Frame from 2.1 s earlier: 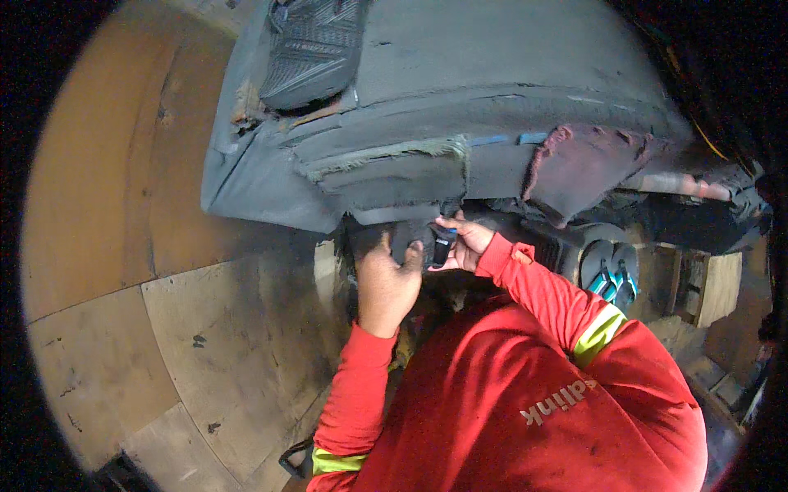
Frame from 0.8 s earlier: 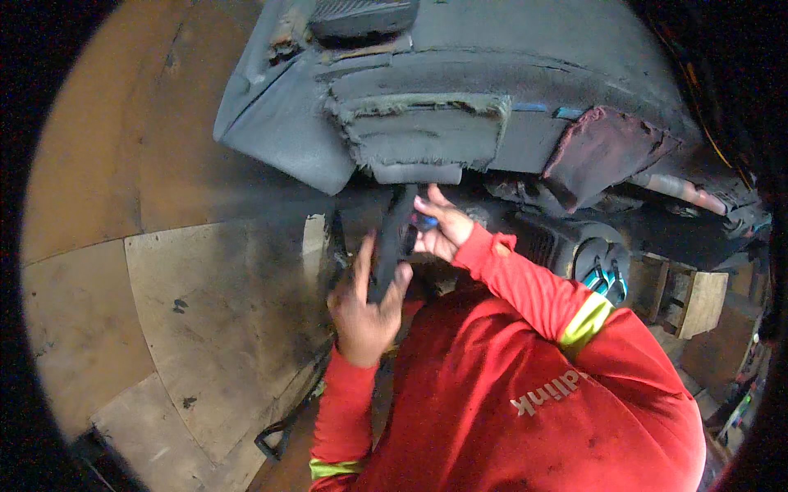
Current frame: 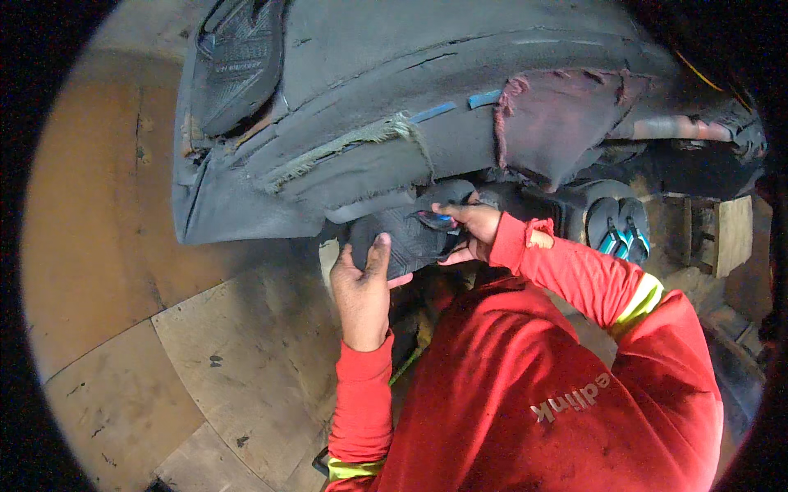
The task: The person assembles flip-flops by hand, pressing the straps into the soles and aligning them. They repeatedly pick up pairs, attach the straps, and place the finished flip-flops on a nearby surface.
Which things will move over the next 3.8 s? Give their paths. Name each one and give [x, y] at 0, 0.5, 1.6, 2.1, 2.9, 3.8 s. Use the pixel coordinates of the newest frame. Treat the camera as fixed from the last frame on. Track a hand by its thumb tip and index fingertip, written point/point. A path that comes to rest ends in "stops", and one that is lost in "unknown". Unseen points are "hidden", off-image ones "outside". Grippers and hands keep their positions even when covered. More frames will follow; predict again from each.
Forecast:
black flip-flop with pink and blue strap: [409, 231] [371, 259] [405, 301] [399, 283] [415, 288] [393, 258]
left hand: [384, 236]/[375, 231] [331, 282]/[326, 268] [414, 369]/[391, 353] [392, 245]/[373, 225] [407, 256]/[388, 224] [390, 237]/[377, 230]
right hand: [433, 205]/[434, 214] [404, 229]/[395, 235] [416, 278]/[419, 206] [412, 305]/[397, 212] [427, 305]/[409, 204] [410, 310]/[383, 252]

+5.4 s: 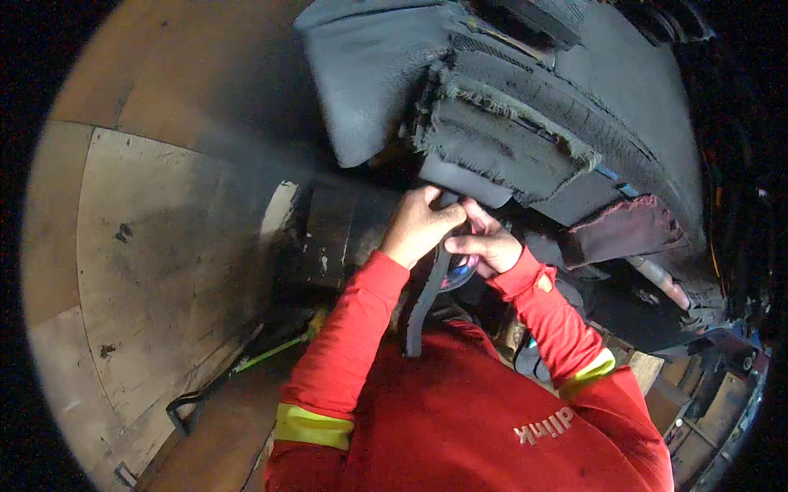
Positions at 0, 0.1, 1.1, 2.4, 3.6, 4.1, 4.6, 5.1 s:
black flip-flop with pink and blue strap: [433, 271] [435, 272] [437, 237] [450, 240] [446, 242] [428, 233] [454, 235] [371, 245]
left hand: [454, 215]/[453, 199] [453, 222]/[458, 201] [451, 215]/[435, 202] [457, 227]/[450, 197] [427, 258]/[426, 211] [449, 222]/[432, 204] [406, 258]/[403, 230] [282, 313]/[262, 279]
right hand: [444, 248]/[438, 201] [445, 254]/[439, 209] [420, 277]/[429, 215] [449, 270]/[459, 206] [432, 285]/[426, 240] [421, 285]/[427, 228] [435, 305]/[393, 254] [339, 315]/[289, 296]

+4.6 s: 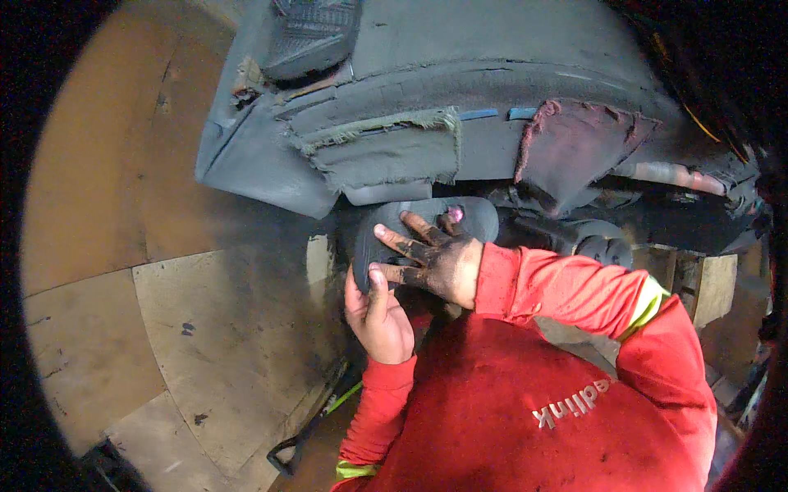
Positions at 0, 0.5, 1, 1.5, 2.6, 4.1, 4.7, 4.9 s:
black flip-flop with pink and blue strap: [419, 234] [340, 274] [445, 286] [390, 237] [409, 229] [374, 285] [401, 263] [412, 244]
left hand: [374, 273]/[368, 251] [294, 344]/[275, 325] [353, 288]/[369, 271] [357, 268]/[333, 236] [382, 250]/[362, 221] [350, 360]/[323, 334] [376, 267]/[355, 250] [397, 221]/[379, 217]
right hand: [438, 298]/[374, 271] [341, 333]/[301, 331] [461, 329]/[465, 278] [453, 215]/[429, 211] [467, 209]/[441, 206] [427, 234]/[402, 228] [427, 237]/[425, 220] [432, 224]/[428, 211]

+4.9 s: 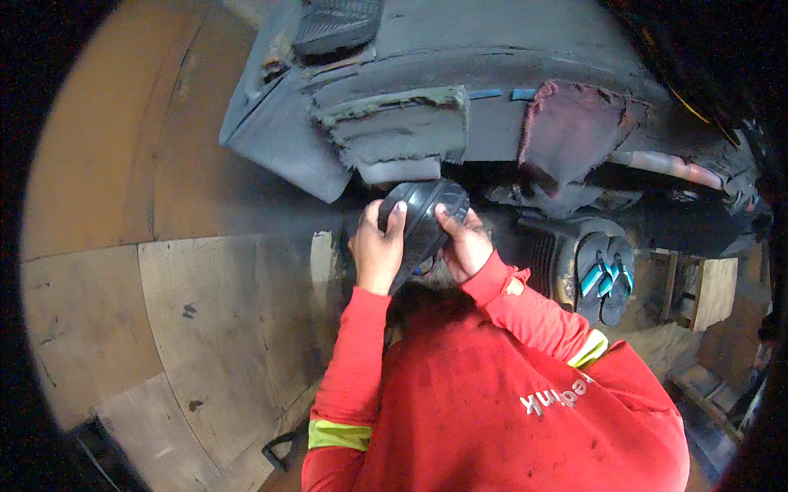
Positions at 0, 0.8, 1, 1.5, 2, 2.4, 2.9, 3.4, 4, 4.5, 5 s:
black flip-flop with pink and blue strap: [419, 228] [408, 248] [415, 249] [415, 220] [421, 236] [410, 227] [412, 262] [397, 252] [421, 243] [418, 232] [418, 232]
left hand: [405, 205]/[387, 203] [385, 245]/[379, 236] [388, 231]/[389, 220] [398, 195]/[400, 187] [407, 220]/[399, 207] [399, 218]/[383, 209] [391, 241]/[405, 223] [419, 207]/[418, 214] [427, 216]/[429, 214] [425, 217]/[420, 219] [431, 221]/[425, 212]
right hand: [438, 208]/[435, 196] [422, 207]/[413, 200] [426, 235]/[422, 212] [423, 221]/[431, 196] [465, 202]/[448, 194] [442, 198]/[417, 196] [431, 207]/[414, 207] [434, 190]/[408, 191] [431, 283]/[439, 221] [421, 284]/[431, 220] [439, 264]/[430, 212]

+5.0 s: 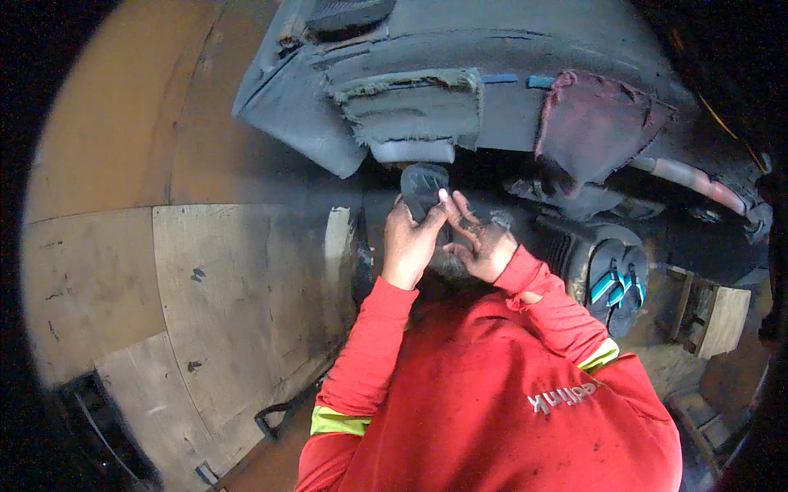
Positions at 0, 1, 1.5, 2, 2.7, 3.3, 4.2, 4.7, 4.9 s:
black flip-flop with pink and blue strap: [428, 215] [453, 230] [459, 229] [497, 247] [407, 206] [377, 244] [436, 198] [443, 202] [450, 217]
left hand: [441, 205]/[437, 196] [374, 210]/[384, 197] [396, 181]/[411, 177] [434, 194]/[450, 183] [387, 229]/[355, 204] [335, 295]/[316, 261] [392, 175]/[404, 170] [400, 184]/[417, 178] [406, 195]/[425, 186]
right hand: [447, 251]/[442, 196] [528, 235]/[514, 215] [476, 264]/[496, 230] [548, 317]/[560, 283] [472, 166]/[457, 163] [451, 195]/[439, 176] [447, 213]/[461, 184] [459, 227]/[470, 190] [459, 246]/[473, 208]

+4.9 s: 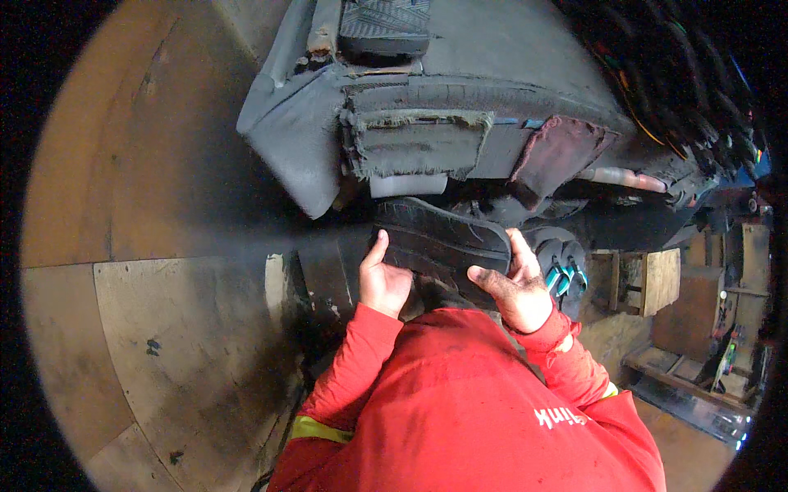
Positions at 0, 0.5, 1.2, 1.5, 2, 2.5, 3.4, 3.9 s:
black flip-flop with pink and blue strap: [441, 244] [460, 248] [362, 291] [403, 272] [409, 267] [408, 264] [419, 265] [409, 256]
left hand: [383, 230]/[398, 219] [396, 239]/[408, 223] [365, 366]/[319, 345] [372, 322]/[349, 304] [400, 224]/[386, 225] [377, 212]/[387, 209] [411, 221]/[413, 219] [409, 219]/[393, 221]
right hand: [471, 266]/[476, 232] [500, 274]/[502, 235] [399, 227]/[375, 227] [411, 241]/[399, 225] [416, 212]/[394, 212] [403, 224]/[395, 213] [411, 293]/[420, 226] [409, 289]/[410, 222]

